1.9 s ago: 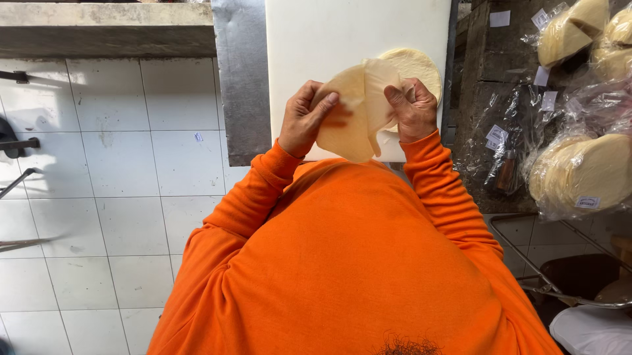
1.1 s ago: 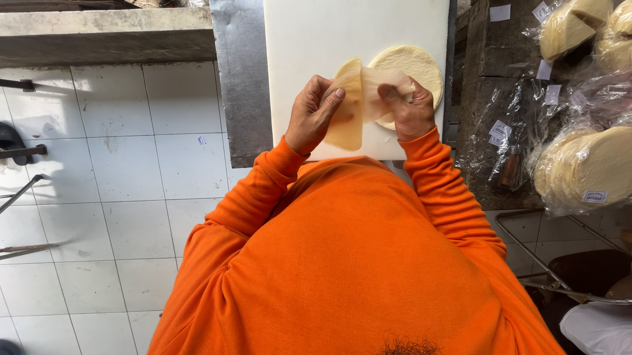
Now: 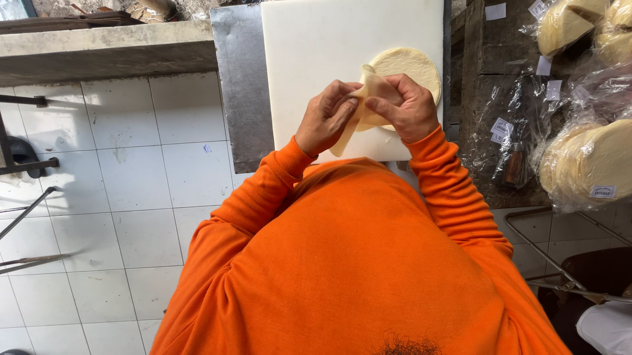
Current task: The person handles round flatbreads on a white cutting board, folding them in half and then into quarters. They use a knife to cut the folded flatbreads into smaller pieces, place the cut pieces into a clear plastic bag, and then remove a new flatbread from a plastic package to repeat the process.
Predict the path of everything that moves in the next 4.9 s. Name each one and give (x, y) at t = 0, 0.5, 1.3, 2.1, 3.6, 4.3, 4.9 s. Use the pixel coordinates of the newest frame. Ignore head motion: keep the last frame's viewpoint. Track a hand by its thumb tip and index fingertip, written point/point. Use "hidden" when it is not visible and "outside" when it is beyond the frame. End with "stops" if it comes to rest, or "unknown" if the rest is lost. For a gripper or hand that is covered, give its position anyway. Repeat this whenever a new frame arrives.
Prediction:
thin bunch of round flatbreads: (355, 110) (332, 110) (303, 105) (303, 105) (294, 101) (324, 83) (326, 87)
thin round flatbread: (380, 97) (388, 102) (381, 111) (417, 69) (391, 75) stops
left hand: (352, 102)/(354, 100) (306, 93)/(307, 93) (352, 71)/(399, 78) (381, 73)/(388, 66) (324, 96)/(323, 87) (314, 95)/(306, 85) (330, 94)/(328, 86)
right hand: (373, 102)/(378, 90) (411, 89)/(411, 88) (374, 149)/(378, 139) (445, 83)/(447, 83) (425, 102)/(419, 95) (333, 79)/(325, 87) (331, 100)/(328, 91)

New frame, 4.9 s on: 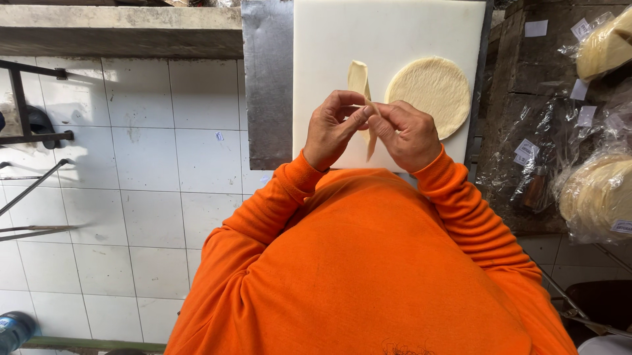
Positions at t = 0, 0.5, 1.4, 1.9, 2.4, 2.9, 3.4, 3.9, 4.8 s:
thin bunch of round flatbreads: (362, 101) (373, 103) (371, 110) (377, 110) (387, 103) (386, 108) (377, 116) (404, 125) (451, 138)
thin round flatbread: hidden hidden hidden hidden hidden (404, 108) (406, 122) (424, 131) (489, 137)
left hand: (367, 110)/(364, 100) (370, 110)/(373, 111) (377, 122)/(378, 120) (377, 116)/(373, 98) (382, 117)/(389, 102) (376, 102)/(380, 98) (379, 99)/(386, 89) (406, 113)/(409, 105) (465, 121)/(467, 120)
right hand: (369, 118)/(366, 107) (375, 125)/(376, 124) (388, 117)/(390, 117) (395, 124)/(395, 122) (400, 108)/(397, 92) (416, 98)/(410, 91) (420, 101)/(418, 97) (422, 115)/(421, 110) (502, 135)/(502, 135)

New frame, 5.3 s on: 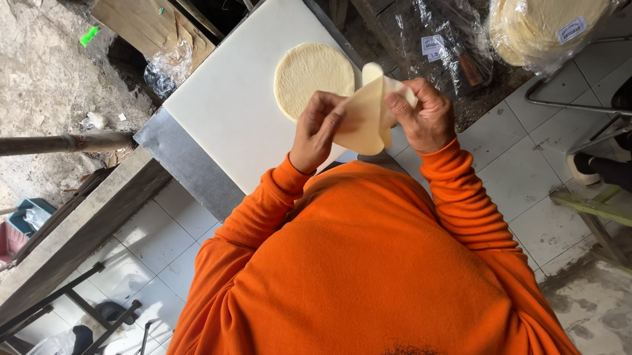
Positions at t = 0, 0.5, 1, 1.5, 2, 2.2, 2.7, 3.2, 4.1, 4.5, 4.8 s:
thin bunch of round flatbreads: (361, 116) (352, 111) (339, 107) (304, 115) (257, 130) (257, 130) (257, 130) (257, 130) (257, 130) (271, 126) (277, 112)
thin round flatbread: (394, 105) (378, 110) (370, 104) (380, 98) (371, 112) (349, 105) (333, 78) (329, 77) (332, 73) stops
left hand: (343, 107)/(347, 102) (344, 117)/(349, 108) (341, 111)/(346, 97) (266, 120)/(274, 119) (290, 119)/(282, 102) (276, 115)/(326, 95) (313, 91)/(310, 74) (306, 93)/(295, 91) (292, 85)/(286, 87) (261, 105)/(257, 105) (266, 113)/(261, 112)
right hand: (389, 99)/(391, 97) (371, 111)/(378, 91) (355, 117)/(363, 99) (400, 73)/(404, 72) (360, 100)/(362, 98) (370, 67)/(374, 72) (375, 62)/(373, 59) (359, 79)/(361, 82) (364, 78)/(372, 79) (362, 90)/(367, 88) (308, 117)/(306, 75)

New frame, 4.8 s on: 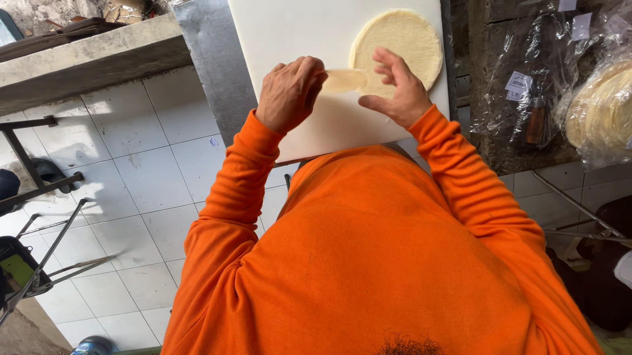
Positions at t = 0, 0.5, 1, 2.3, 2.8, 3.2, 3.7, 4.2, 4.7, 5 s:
thin bunch of round flatbreads: (334, 81) (293, 95) (279, 93) (291, 106) (288, 107) (284, 106) (284, 113) (283, 122) (264, 124) (276, 131)
thin round flatbread: hidden hidden hidden hidden (319, 99) (321, 93) (329, 102) (330, 106) (333, 102) (341, 103)
left hand: (322, 77)/(317, 74) (252, 69)/(246, 65) (300, 101)/(300, 96) (301, 104)/(308, 90) (298, 95)/(304, 92) (293, 94)/(300, 88) (306, 90)/(313, 82) (311, 93)/(313, 80) (291, 89)/(298, 84) (316, 91)/(322, 82)
right hand: (362, 100)/(380, 54) (317, 84)/(315, 84) (309, 92)/(306, 93) (323, 96)/(316, 94) (326, 94)/(322, 92) (322, 89)/(318, 82) (330, 93)/(324, 84) (327, 91)/(326, 87) (334, 86)/(336, 80) (342, 89)/(344, 88)

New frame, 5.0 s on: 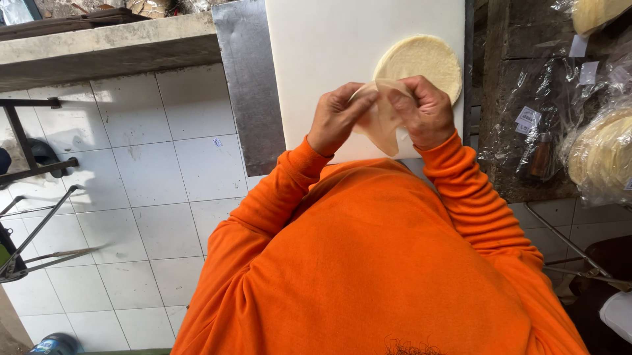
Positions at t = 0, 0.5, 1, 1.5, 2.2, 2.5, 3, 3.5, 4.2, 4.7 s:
thin bunch of round flatbreads: (373, 118) (370, 112) (376, 107) (380, 103) (362, 109) (353, 93) (361, 93) stops
thin round flatbread: (391, 110) (404, 105) (403, 103) (403, 102) (427, 113) (477, 117) outside (528, 164) (458, 69) (436, 78)
left hand: (369, 96)/(374, 89) (360, 94)/(364, 95) (379, 107)/(383, 100) (379, 100)/(383, 94) (335, 83)/(345, 86) (323, 78)/(329, 75) (437, 109)/(453, 59) (442, 145)/(439, 141) (396, 95)/(398, 95) (382, 112)/(387, 110)
right hand: (396, 97)/(395, 96) (394, 102)/(394, 97) (395, 116)/(400, 98) (415, 94)/(416, 96) (447, 98)/(441, 101) (472, 109)/(464, 110) (543, 143)/(534, 137) (462, 168)/(467, 164) (446, 99)/(448, 97) (437, 112)/(434, 106)

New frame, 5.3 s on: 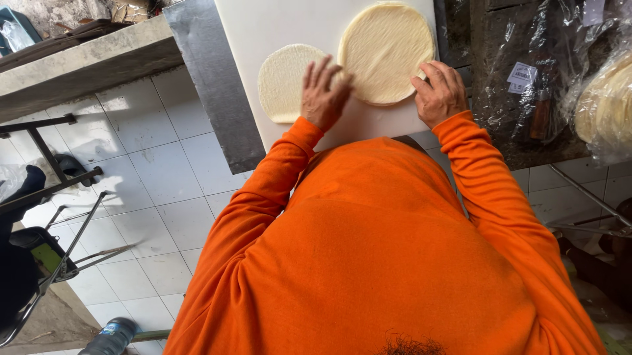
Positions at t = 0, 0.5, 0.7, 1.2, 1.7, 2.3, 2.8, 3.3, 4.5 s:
thin bunch of round flatbreads: (291, 84) (310, 90) (318, 122) (338, 127) (368, 75) (365, 72) (371, 70) (376, 60) (376, 60)
clear plastic bag: (528, 69) (528, 69) (528, 69) (528, 69) (528, 69) (528, 69) (528, 69) (528, 69) (571, 70)
left hand: (347, 87)/(349, 74) (295, 62)/(294, 60) (311, 111)/(315, 106) (313, 139)/(312, 129) (334, 66)/(327, 50) (325, 81)/(313, 44) (324, 78)/(320, 46) (380, 100)/(381, 65) (383, 94)/(381, 61)
right hand: (421, 88)/(415, 78) (375, 101)/(379, 79) (327, 118)/(327, 89) (362, 128)/(359, 115) (398, 54)/(404, 39) (395, 66)/(408, 32) (410, 75)/(415, 48) (388, 97)/(398, 63) (617, 78)/(616, 75)

